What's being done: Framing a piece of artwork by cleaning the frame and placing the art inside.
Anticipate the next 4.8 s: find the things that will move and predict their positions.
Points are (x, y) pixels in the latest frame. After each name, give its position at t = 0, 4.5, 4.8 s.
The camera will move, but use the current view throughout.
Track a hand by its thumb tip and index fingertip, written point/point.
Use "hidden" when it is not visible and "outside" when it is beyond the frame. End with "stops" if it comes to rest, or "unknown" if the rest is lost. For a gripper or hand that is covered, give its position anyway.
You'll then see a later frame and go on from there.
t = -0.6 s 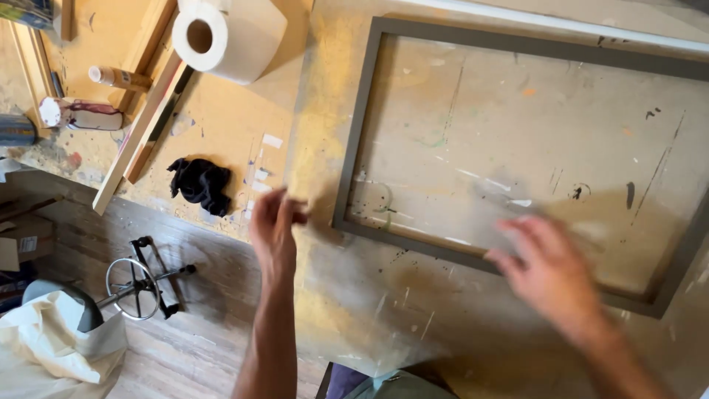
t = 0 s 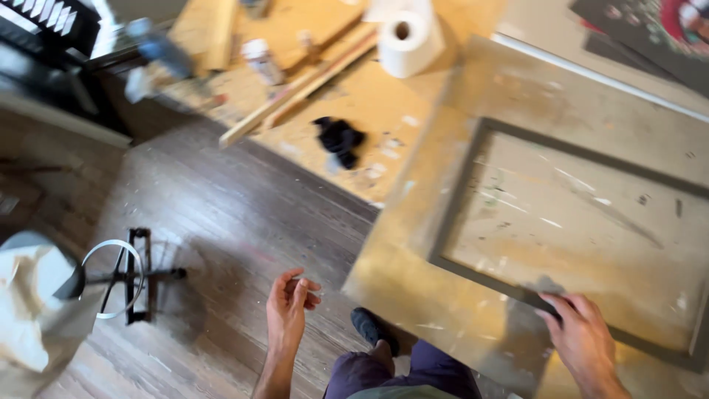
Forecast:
dark gray picture frame: (593, 238) (575, 240) (575, 240)
paint-smeared glass palette strip: hidden (49, 167) (163, 236)
black-handled roller wrapped in plastic: hidden (55, 180) (160, 235)
foam brush with wooden handle: hidden (68, 197) (174, 260)
small dark paint bottle: hidden (63, 222) (177, 305)
left hand: (301, 280)/(303, 272) (80, 193)/(91, 199) (90, 138)/(137, 149)
right hand: (541, 311)/(543, 292) (94, 228)/(94, 226) (197, 313)/(197, 308)

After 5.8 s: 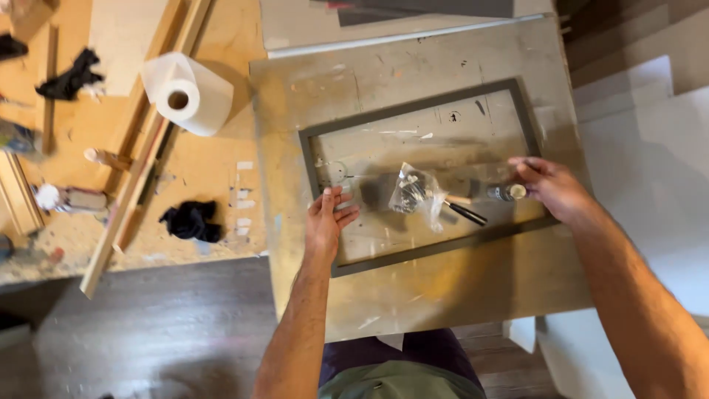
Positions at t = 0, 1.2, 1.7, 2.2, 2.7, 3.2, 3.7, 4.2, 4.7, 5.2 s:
paint-smeared glass palette strip: (432, 186) (428, 165) stops
black-handled roller wrapped in plastic: (430, 197) (432, 179) (433, 182) (438, 180) (434, 179) (418, 172) (409, 196) (391, 185) (372, 191) (327, 190)
foam brush with wooden handle: (452, 198) (451, 175) (451, 175) (446, 175) (441, 174) (435, 173) (424, 198) (431, 199) (445, 203) (422, 192)
small dark paint bottle: (506, 193) (473, 123) stops
left hand: (326, 190)/(342, 190) (378, 238)/(372, 228) (421, 201)/(425, 165) (425, 175)/(427, 170) (435, 182)/(439, 158) (410, 183)/(412, 182) (399, 195)/(400, 195) (380, 199)/(384, 183) (358, 205)/(365, 179) (304, 210)/(306, 178)
right hand: (518, 167)/(511, 162) (459, 141)/(465, 120) (465, 188)/(470, 167) (461, 195)/(464, 171) (455, 189)/(456, 170) (445, 184)/(449, 169) (418, 207)/(423, 206) (452, 215)/(457, 208) (464, 223)/(467, 219) (441, 208)/(445, 199)

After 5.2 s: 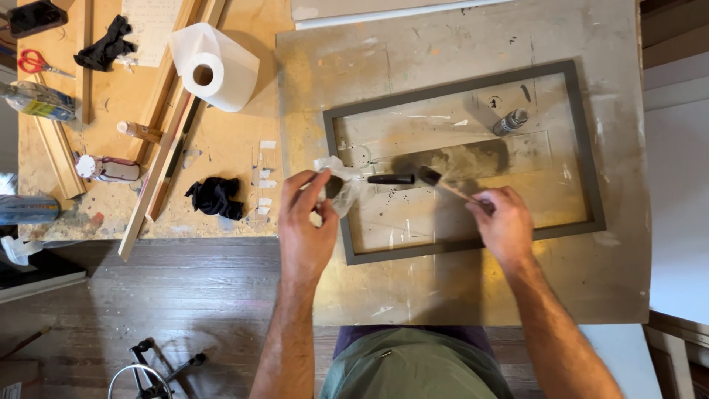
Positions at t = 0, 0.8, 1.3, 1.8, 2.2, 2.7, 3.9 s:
black-handled roller wrapped in plastic: (349, 184) (313, 196) (314, 196) (298, 203) (274, 236) (266, 244) (282, 244)
foam brush with wooden handle: (450, 188) (416, 198) (358, 195) (383, 138) (310, 168) (310, 165) (415, 114)
left hand: (323, 204)/(327, 173) (288, 218)/(283, 189) (294, 215)/(292, 186) (277, 222)/(278, 192) (249, 260)/(245, 233) (245, 270)/(238, 242) (256, 268)/(254, 243)
right hand: (469, 207)/(475, 199) (436, 214)/(438, 207) (397, 201)/(395, 198) (406, 160)/(405, 154) (313, 193)/(314, 192) (312, 189)/(314, 185) (421, 103)/(426, 101)

